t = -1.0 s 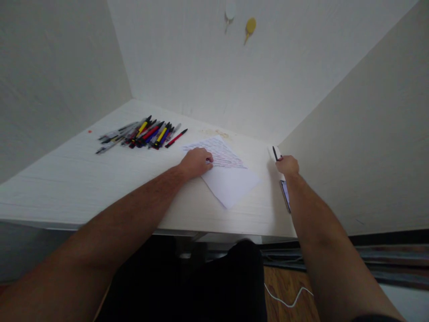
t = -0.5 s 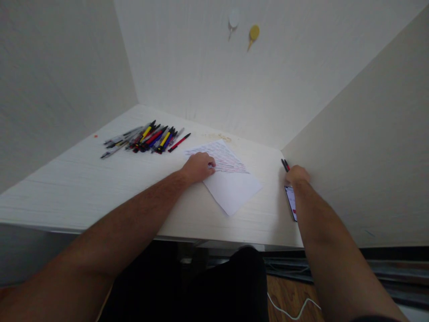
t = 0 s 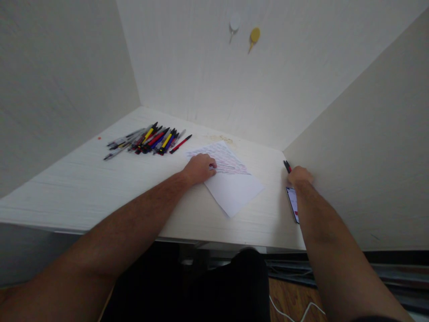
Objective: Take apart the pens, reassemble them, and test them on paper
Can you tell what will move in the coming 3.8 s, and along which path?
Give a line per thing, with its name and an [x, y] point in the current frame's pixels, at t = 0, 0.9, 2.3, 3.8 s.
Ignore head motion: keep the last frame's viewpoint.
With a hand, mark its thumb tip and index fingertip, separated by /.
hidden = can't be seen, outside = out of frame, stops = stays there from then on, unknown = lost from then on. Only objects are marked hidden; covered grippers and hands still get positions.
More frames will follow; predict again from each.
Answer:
red pen barrel: [177, 148] [177, 148] [208, 148] [228, 168]
black pen grip tip: [188, 138] [188, 138] [217, 137] [237, 159]
left hand: [214, 171]/[215, 168] [210, 171]/[211, 170] [202, 154]/[204, 149] [223, 170]/[226, 174]

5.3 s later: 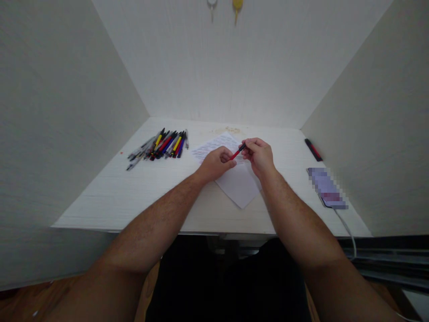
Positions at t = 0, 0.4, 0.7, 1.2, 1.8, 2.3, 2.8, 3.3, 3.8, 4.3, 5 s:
red pen barrel: [234, 157] [231, 160] [232, 159] [229, 167] [230, 167] [233, 168] [230, 169] [228, 167] [226, 175] [230, 175] [229, 179]
black pen grip tip: [243, 147] [242, 147] [241, 148] [240, 146] [249, 137] [269, 131] [261, 134] [242, 152] [241, 153] [241, 154] [244, 144]
thin ink refill: hidden hidden hidden hidden [240, 150] [254, 142] [250, 147] [245, 170] [245, 170] [244, 171] [239, 174]
left hand: [236, 163]/[233, 158] [232, 157]/[234, 157] [231, 159]/[233, 164] [232, 160]/[233, 164] [233, 162]/[233, 165] [233, 163]/[233, 163] [231, 162]/[233, 160] [231, 160]/[234, 159] [232, 172]/[235, 165] [228, 165]/[230, 162] [232, 162]/[232, 164]
right hand: [244, 139]/[245, 144] [244, 141]/[245, 144] [243, 141]/[243, 144] [238, 142]/[239, 146] [244, 136]/[247, 142] [266, 127]/[265, 134] [258, 132]/[258, 137] [240, 155]/[242, 157] [240, 157]/[242, 159] [240, 157]/[242, 160] [240, 148]/[243, 152]

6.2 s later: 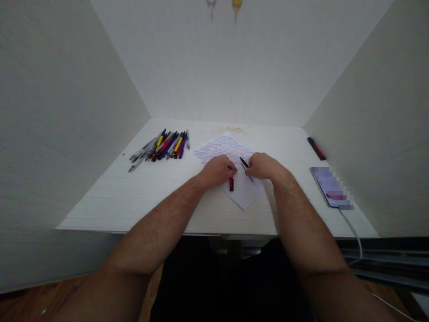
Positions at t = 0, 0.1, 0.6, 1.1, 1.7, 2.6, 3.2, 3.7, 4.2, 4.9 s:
left hand: [233, 171]/[236, 172] [233, 169]/[237, 170] [228, 169]/[226, 169] [216, 157]/[217, 158] [217, 164]/[217, 160] [217, 166]/[217, 162] [216, 166]/[218, 162] [216, 167]/[216, 162] [215, 167]/[215, 162] [226, 159]/[219, 162]
right hand: [248, 172]/[250, 171] [247, 167]/[249, 167] [248, 167]/[251, 167] [254, 161]/[256, 162] [258, 163]/[257, 162] [258, 165]/[257, 163] [259, 165]/[257, 163] [256, 163]/[252, 161] [253, 160]/[249, 159] [253, 158]/[250, 159]

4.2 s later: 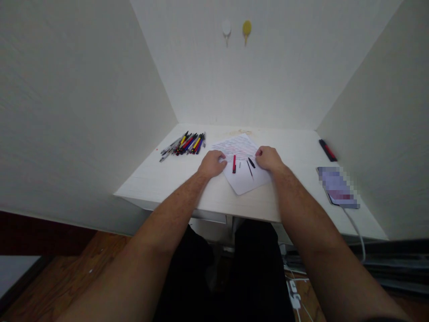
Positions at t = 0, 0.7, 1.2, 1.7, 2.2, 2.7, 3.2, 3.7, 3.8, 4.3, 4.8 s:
red pen barrel: [234, 164] [234, 164] [232, 162] [230, 162] [230, 161] [230, 157] [234, 153] stops
left hand: [225, 162]/[225, 158] [235, 155]/[229, 158] [238, 161]/[231, 160] [234, 161]/[230, 160] [237, 162]/[230, 161] [234, 158]/[231, 161] [240, 153]/[244, 154] stops
right hand: [259, 158]/[256, 157] [259, 155]/[257, 156] [247, 161]/[245, 159] [246, 162]/[246, 162] [246, 162]/[247, 163] [249, 155]/[249, 157] [252, 144]/[250, 143] [247, 145]/[249, 143] [247, 146]/[248, 144] [246, 147]/[246, 145] [245, 147]/[245, 146]

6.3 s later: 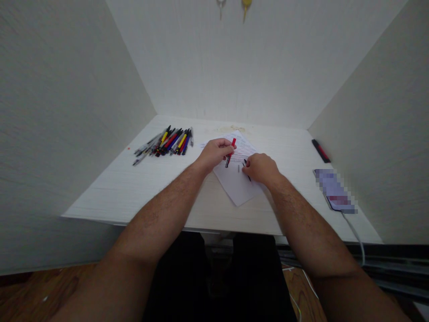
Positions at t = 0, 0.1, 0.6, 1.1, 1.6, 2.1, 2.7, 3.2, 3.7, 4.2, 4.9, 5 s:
red pen barrel: [231, 153] [231, 153] [230, 155] [234, 160] stops
thin ink refill: [247, 174] [247, 174] [245, 160] [261, 142] [261, 140] [259, 141] [253, 147] [252, 149] [251, 148] [251, 149] [252, 146] [252, 146]
left hand: [235, 150]/[234, 150] [235, 150]/[234, 150] [235, 152]/[234, 151] [240, 158]/[241, 154] [240, 158]/[243, 154] [241, 159]/[243, 154] [241, 160]/[244, 156] [240, 160]/[243, 157] stops
right hand: [246, 169]/[248, 168] [246, 169]/[248, 167] [246, 163]/[248, 166] [257, 139]/[259, 137] [260, 136]/[264, 139] [257, 138]/[260, 141] [251, 141]/[252, 143] stops

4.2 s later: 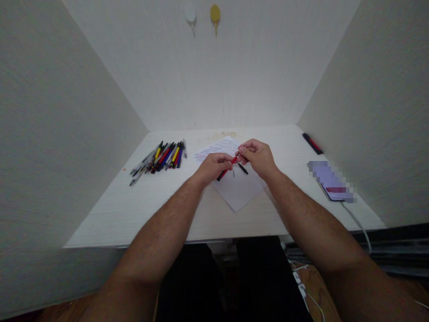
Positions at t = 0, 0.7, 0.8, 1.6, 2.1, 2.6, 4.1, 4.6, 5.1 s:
thin ink refill: [239, 155] [240, 151] [240, 151] [239, 152] [237, 153] [237, 153] [235, 144] [240, 150] [241, 152]
small metal spring: [233, 174] [233, 174] [233, 174] [233, 174] [233, 174] [233, 174] hidden [249, 143] [247, 144]
left hand: [233, 165]/[236, 165] [232, 163]/[235, 163] [231, 163]/[234, 163] [231, 162]/[235, 162] [231, 163]/[235, 162] [231, 163]/[235, 163] [227, 160]/[232, 151] [229, 165]/[236, 157] [230, 166]/[237, 159]
right hand: [237, 148]/[241, 150] [239, 145]/[242, 148] [239, 146]/[242, 149] [239, 146]/[242, 149] [238, 147]/[241, 150] [237, 149]/[238, 151] [243, 159]/[237, 159] [252, 140]/[254, 139] [249, 141]/[251, 141]

